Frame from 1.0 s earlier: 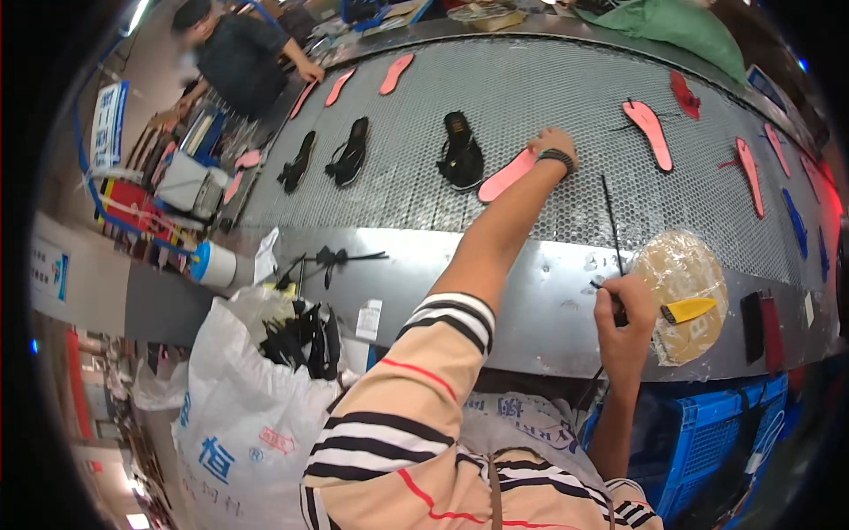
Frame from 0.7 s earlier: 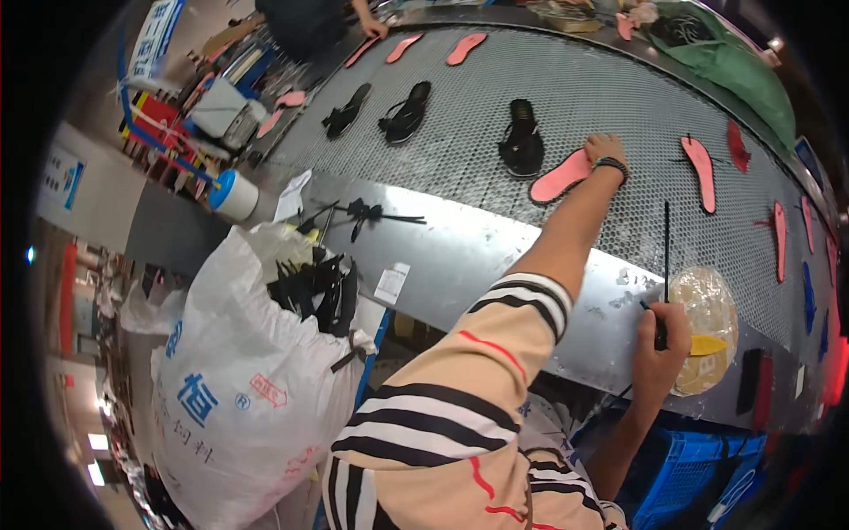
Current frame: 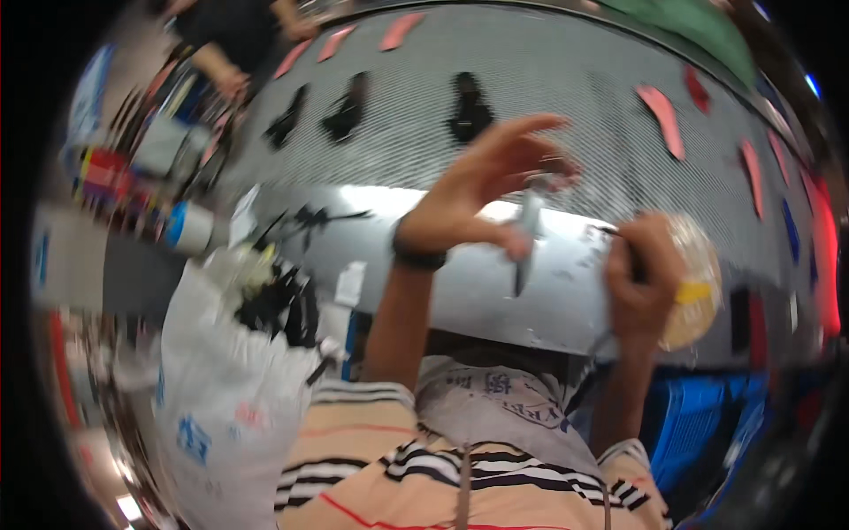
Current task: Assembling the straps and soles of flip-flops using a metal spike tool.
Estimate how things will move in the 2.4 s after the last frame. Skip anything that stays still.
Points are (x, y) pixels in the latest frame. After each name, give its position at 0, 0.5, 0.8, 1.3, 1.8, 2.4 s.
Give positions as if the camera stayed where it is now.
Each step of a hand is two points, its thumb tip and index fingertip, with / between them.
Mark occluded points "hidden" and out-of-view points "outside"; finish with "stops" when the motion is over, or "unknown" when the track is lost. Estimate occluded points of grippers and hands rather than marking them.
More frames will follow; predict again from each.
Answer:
pink flip-flop sole with black underside: (529, 232) (533, 242) (549, 247) (559, 243) (542, 229) (574, 222)
black flip-flop strap: (633, 254) (573, 202) (602, 209) (598, 218) (580, 190) (592, 184)
left hand: (535, 267)/(569, 125) (467, 339)/(548, 176) (501, 337)/(556, 178) (527, 321)/(563, 174) (556, 292)/(534, 156) (585, 275)/(567, 144)
right hand: (609, 246)/(620, 244) (537, 279)/(553, 274) (548, 265)/(567, 266) (550, 270)/(569, 273) (532, 259)/(543, 259) (544, 244)/(553, 223)

